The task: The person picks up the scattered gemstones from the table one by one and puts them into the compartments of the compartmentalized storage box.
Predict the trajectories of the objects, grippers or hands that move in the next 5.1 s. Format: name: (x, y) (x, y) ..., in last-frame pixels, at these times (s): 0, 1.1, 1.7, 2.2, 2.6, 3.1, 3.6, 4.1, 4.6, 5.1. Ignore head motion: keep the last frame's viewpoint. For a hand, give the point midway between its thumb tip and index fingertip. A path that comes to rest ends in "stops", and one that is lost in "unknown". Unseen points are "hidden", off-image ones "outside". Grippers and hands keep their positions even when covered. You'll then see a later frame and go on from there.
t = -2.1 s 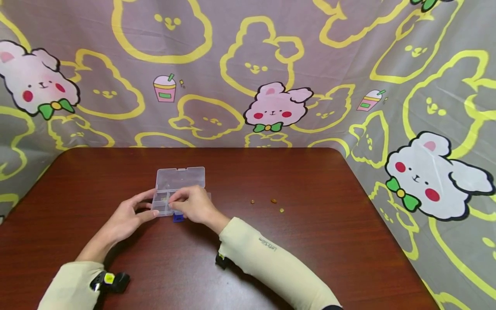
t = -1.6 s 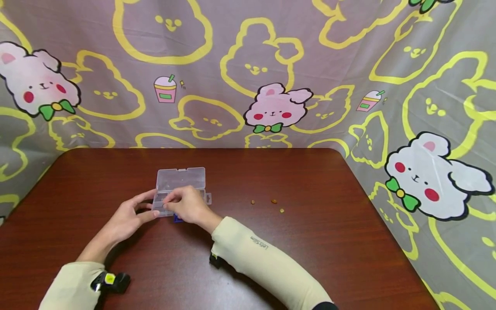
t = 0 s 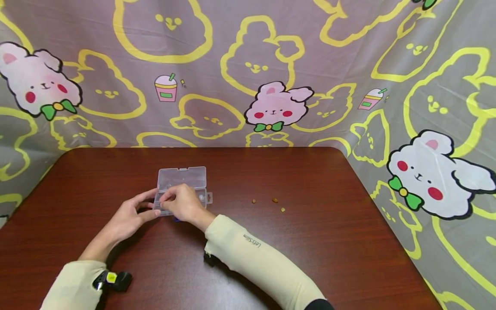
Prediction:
right hand: (160, 204) (172, 206) (202, 207) (234, 212) (258, 217) (281, 217) (287, 213) stops

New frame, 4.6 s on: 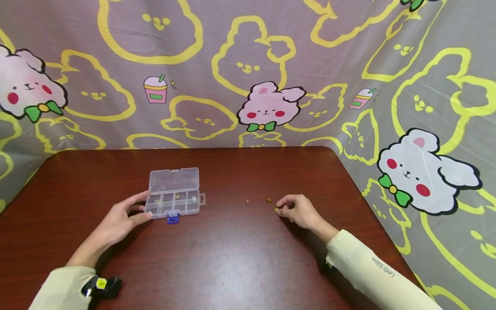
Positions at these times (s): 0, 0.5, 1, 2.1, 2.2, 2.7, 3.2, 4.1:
small yellow-green gemstone: (277, 209) (276, 209) (277, 209) (276, 208) (276, 208) (276, 208) (272, 207) (259, 207)
right hand: (277, 211) (277, 211) (276, 211) (276, 210) (276, 210) (275, 210) (272, 209) (259, 210)

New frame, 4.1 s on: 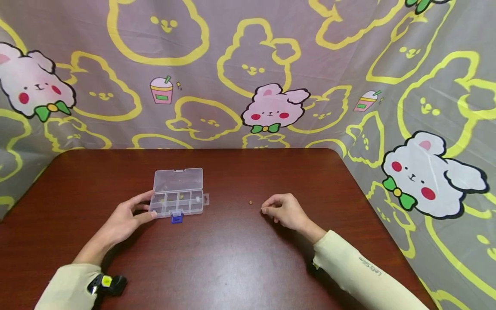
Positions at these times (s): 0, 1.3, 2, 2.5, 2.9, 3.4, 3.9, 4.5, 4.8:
small yellow-green gemstone: (262, 208) (230, 205) (205, 205) (190, 205) (182, 205) (175, 205) stops
right hand: (262, 212) (229, 206) (204, 207) (188, 207) (180, 206) (173, 207) stops

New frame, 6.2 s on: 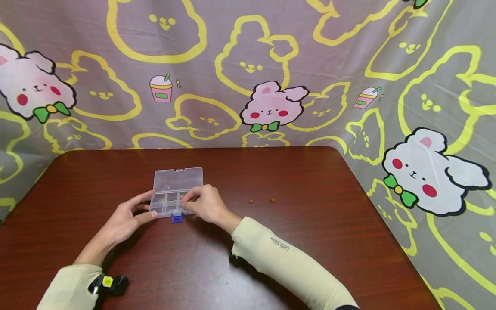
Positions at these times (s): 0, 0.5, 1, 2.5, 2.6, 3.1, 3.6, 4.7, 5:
right hand: (182, 205) (207, 208) (245, 209) (276, 202) (275, 202) (274, 201) stops

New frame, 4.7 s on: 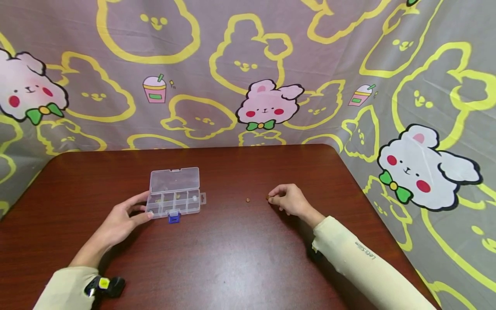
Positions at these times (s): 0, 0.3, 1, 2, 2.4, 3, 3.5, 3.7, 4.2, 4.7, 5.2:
amber orange gemstone: (269, 198) (267, 198) (252, 197) (217, 201) (204, 200) (189, 199) (183, 200) (180, 200) stops
right hand: (269, 200) (267, 199) (252, 199) (216, 204) (204, 204) (188, 203) (182, 203) (179, 204) stops

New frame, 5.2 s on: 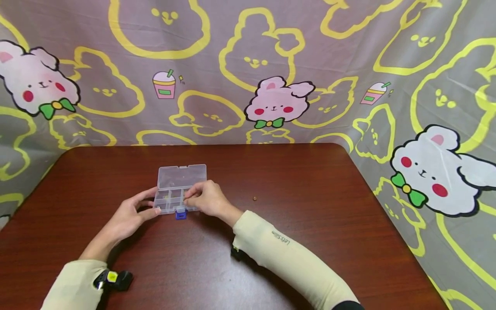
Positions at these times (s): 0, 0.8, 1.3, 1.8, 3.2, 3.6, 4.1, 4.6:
right hand: (184, 202) (184, 201) (184, 202) (185, 203) (210, 204) (232, 205) (251, 201) (258, 198)

